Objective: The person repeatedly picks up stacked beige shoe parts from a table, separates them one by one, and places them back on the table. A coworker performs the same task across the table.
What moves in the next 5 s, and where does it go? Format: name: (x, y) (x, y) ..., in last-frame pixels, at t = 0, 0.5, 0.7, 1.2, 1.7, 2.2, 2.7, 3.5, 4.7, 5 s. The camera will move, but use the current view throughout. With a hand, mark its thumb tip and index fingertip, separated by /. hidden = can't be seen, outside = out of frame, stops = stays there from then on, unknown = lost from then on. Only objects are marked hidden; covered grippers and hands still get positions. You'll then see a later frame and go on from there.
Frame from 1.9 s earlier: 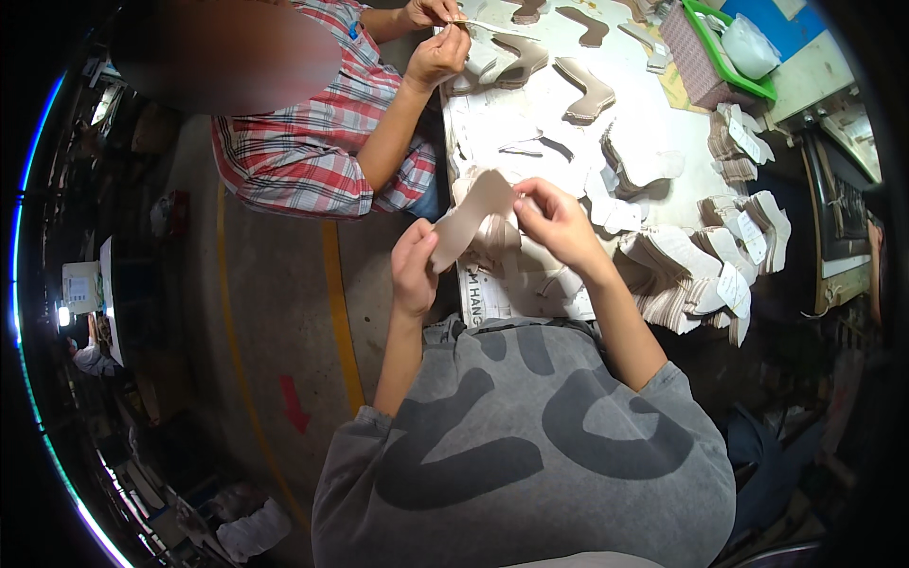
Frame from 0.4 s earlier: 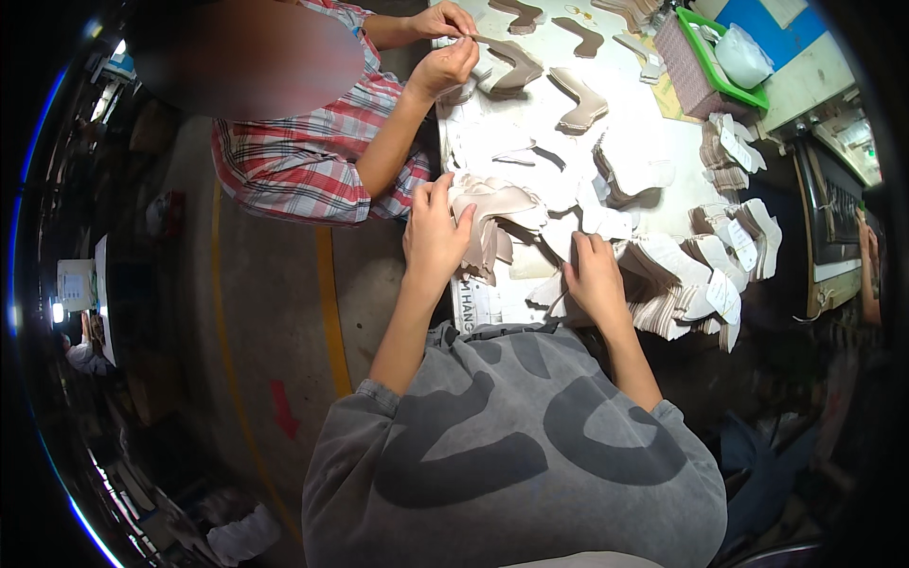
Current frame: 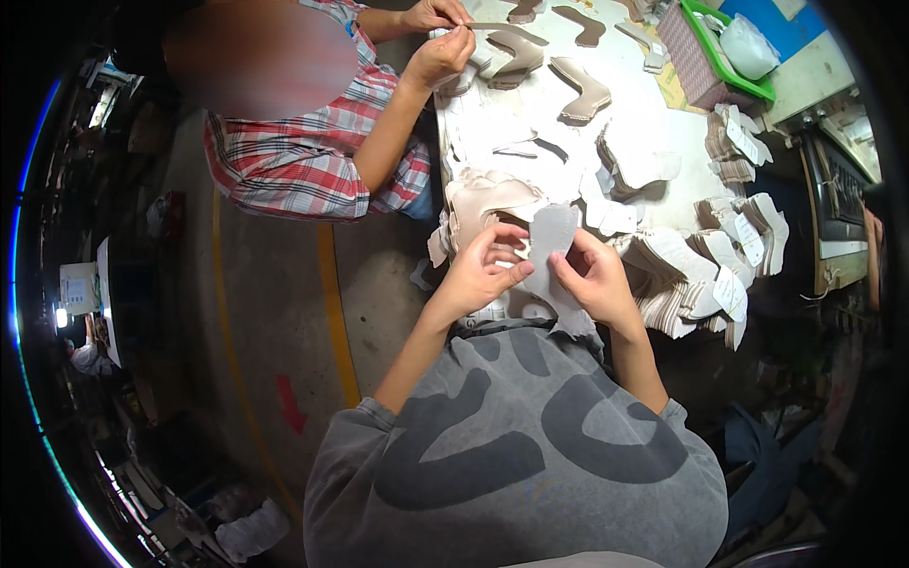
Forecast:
beige shoe part: (547, 266) (472, 186) (480, 196) stops
beige shoe part: (550, 270) (562, 264) (567, 263) (534, 265) (517, 314) (506, 324) hidden hidden (478, 311) (477, 314)
beige shoe part: (548, 268) (560, 264) (564, 263) (532, 262) (514, 314) (503, 324) hidden hidden (475, 312) (474, 314)
left hand: (529, 265)/(520, 241) (463, 204)/(460, 192) (453, 210)/(471, 206) (527, 259)/(510, 239) (519, 288)/(500, 302) (509, 303)/(492, 316) (529, 289)/(511, 306) (513, 273)/(500, 287) (458, 282)/(461, 276) (461, 293)/(463, 282)
right hand: (550, 258)/(547, 235) (573, 228)/(565, 221) (586, 219)/(574, 212) (549, 264)/(537, 245) (509, 304)/(527, 310) (497, 303)/(517, 318) (524, 286)/(532, 308) (514, 264)/(523, 291) (475, 285)/(488, 315) (474, 299)/(491, 318)

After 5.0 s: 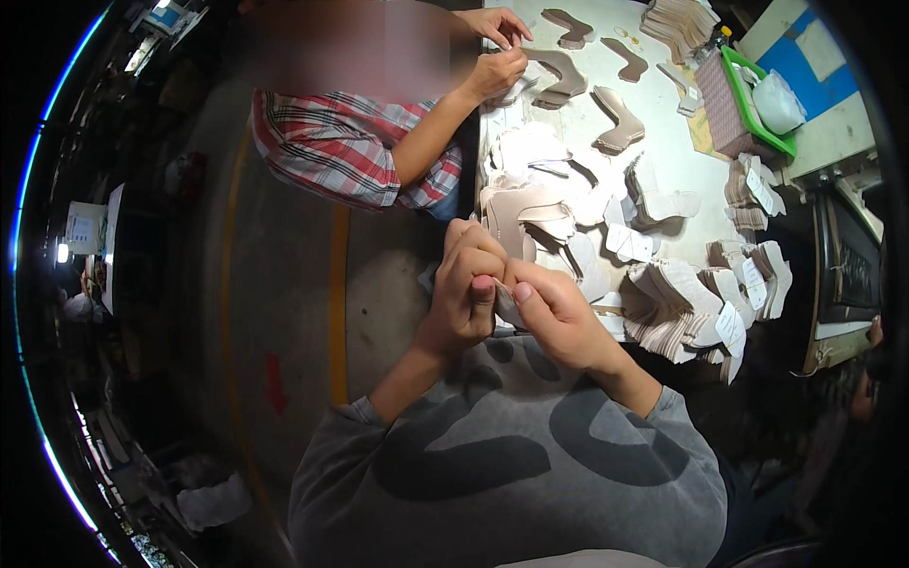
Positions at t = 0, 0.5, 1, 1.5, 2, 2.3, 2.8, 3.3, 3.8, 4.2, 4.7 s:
beige shoe part: (507, 305) (506, 314) (505, 323) (508, 320) (535, 253) (537, 268) (535, 270) (531, 271) (564, 277) (633, 221) (516, 207)
beige shoe part: (504, 305) (503, 313) (503, 321) (507, 318) (532, 252) (536, 266) (532, 268) (530, 269) (476, 268) (316, 197) (346, 230)
left hand: (498, 282)/(496, 275) (499, 292)/(499, 281) (498, 306)/(500, 292) (505, 297)/(501, 291) (539, 275)/(514, 274) (528, 297)/(519, 297) (524, 289)/(523, 296) (524, 300)/(513, 300) (398, 265)/(393, 279) (278, 252)/(293, 247) (289, 263)/(305, 257)
right hand: (507, 290)/(518, 313) (509, 298)/(515, 326) (512, 312)/(520, 334) (512, 308)/(519, 332) (537, 281)/(541, 296) (530, 297)/(539, 309) (534, 295)/(547, 309) (525, 306)/(551, 311) (627, 274)/(641, 291) (691, 249)/(671, 261) (556, 215)/(573, 230)

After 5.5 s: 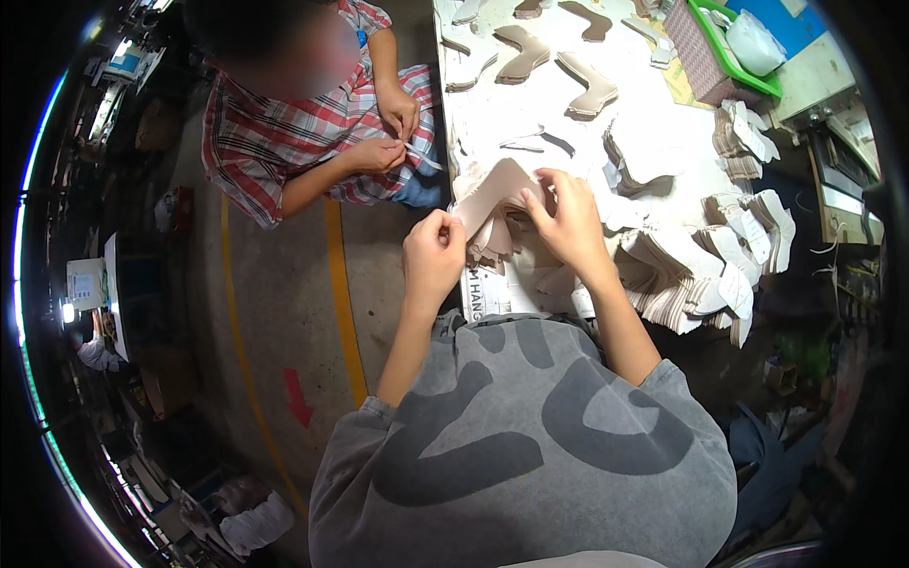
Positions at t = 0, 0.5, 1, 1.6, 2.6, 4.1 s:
beige shoe part: hidden (574, 231) (537, 251) (500, 185) (489, 193) (489, 193)
beige shoe part: hidden hidden hidden (589, 240) (430, 276) (488, 306)
beige shoe part: hidden hidden hidden (586, 240) (427, 275) (485, 306)
left hand: (458, 223)/(449, 240) (478, 232)/(474, 229) (513, 249)/(520, 230) (472, 202)/(477, 188) (400, 219)/(411, 214) (487, 296)/(482, 279)
right hand: (528, 202)/(541, 181) (582, 254)/(595, 218) (561, 238)/(556, 216) (588, 253)/(589, 223) (576, 222)/(580, 180) (487, 353)/(499, 310)

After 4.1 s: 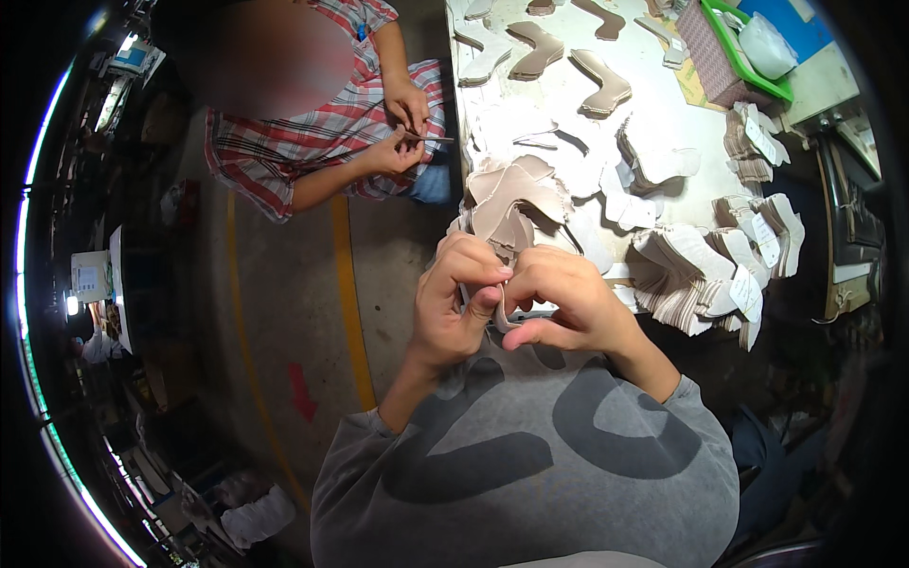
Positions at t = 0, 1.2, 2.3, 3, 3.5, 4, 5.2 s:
beige shoe part: (504, 305) (503, 289) (522, 312) (521, 301) (523, 291) hidden hidden
beige shoe part: (501, 305) (499, 289) (519, 312) (518, 301) (520, 291) hidden hidden
left hand: (504, 295)/(498, 278) (498, 306)/(486, 285) (521, 279)/(508, 291) (520, 260)/(506, 277) (521, 260)/(508, 278) (524, 249)/(515, 265) (510, 249)/(507, 257)
right hand: (502, 353)/(515, 309) (508, 305)/(523, 294) (514, 273)/(531, 280) (517, 261)/(529, 272) (516, 251)/(529, 264) (525, 246)/(531, 263) (521, 263)/(503, 284)

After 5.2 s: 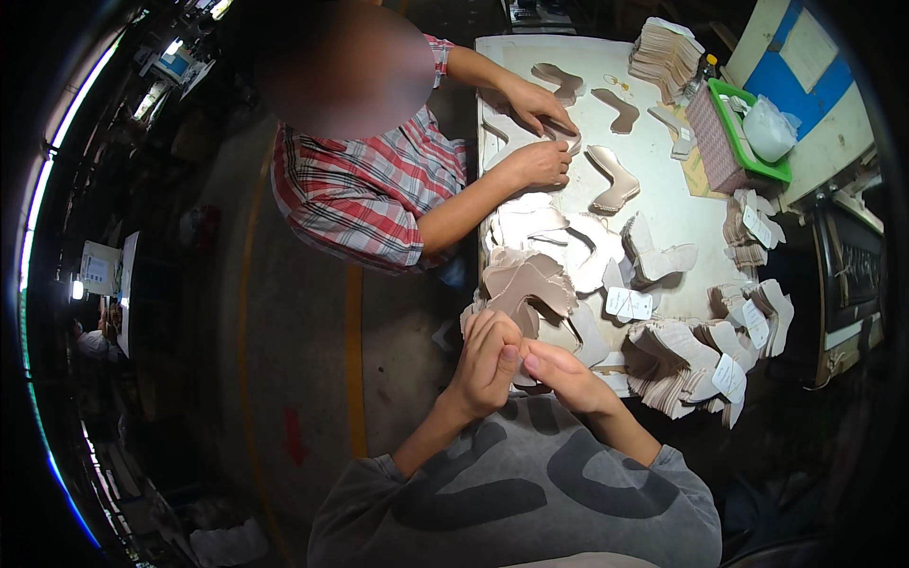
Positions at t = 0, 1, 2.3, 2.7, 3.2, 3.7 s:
beige shoe part: hidden (522, 375) (521, 344) (523, 348) (521, 351) (523, 357)
beige shoe part: hidden (519, 374) (518, 344) (519, 347) (518, 351) (519, 357)
left hand: (518, 344)/(514, 349) (511, 352)/(512, 344) (508, 355)/(507, 349) (504, 347)/(526, 324) (511, 353)/(528, 330) (513, 364)/(532, 337)
right hand: (526, 356)/(509, 371) (524, 358)/(520, 380) (517, 367)/(520, 380) (519, 365)/(524, 376) (520, 371)/(527, 382) (522, 378)/(527, 388)

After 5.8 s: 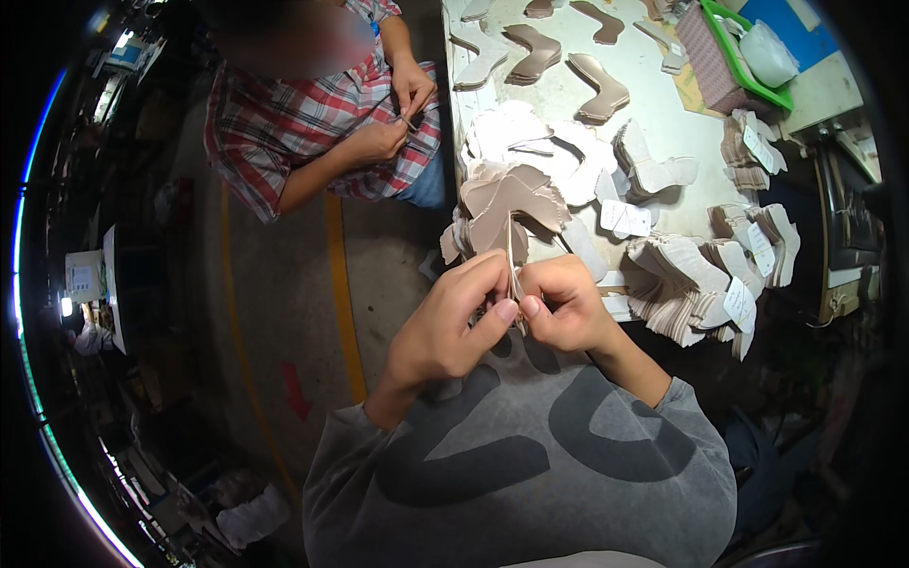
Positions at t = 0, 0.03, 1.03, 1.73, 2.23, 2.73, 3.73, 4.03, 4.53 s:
beige shoe part: (516, 278) (516, 278) (507, 263) (603, 196) (516, 191) (502, 186) hidden hidden hidden
beige shoe part: (511, 278) (512, 278) (487, 255) (362, 245) (322, 237) (327, 199) (503, 183) stops
beige shoe part: hidden hidden hidden hidden hidden hidden (576, 236) (575, 252) (544, 262)
left hand: (512, 308)/(497, 302) (512, 310)/(498, 304) (474, 289)/(461, 288) (285, 283)/(297, 274) (261, 292)/(278, 289) (290, 267)/(308, 216) (455, 228)/(445, 222) (450, 227)/(447, 221) (530, 263)/(527, 246)
right hand: (516, 303)/(529, 314) (516, 303)/(529, 315) (513, 282)/(532, 263) (685, 202)/(689, 196) (590, 206)/(590, 192) (546, 206)/(554, 187) (574, 255)/(590, 216) (583, 270)/(582, 231) (561, 239)/(566, 215)

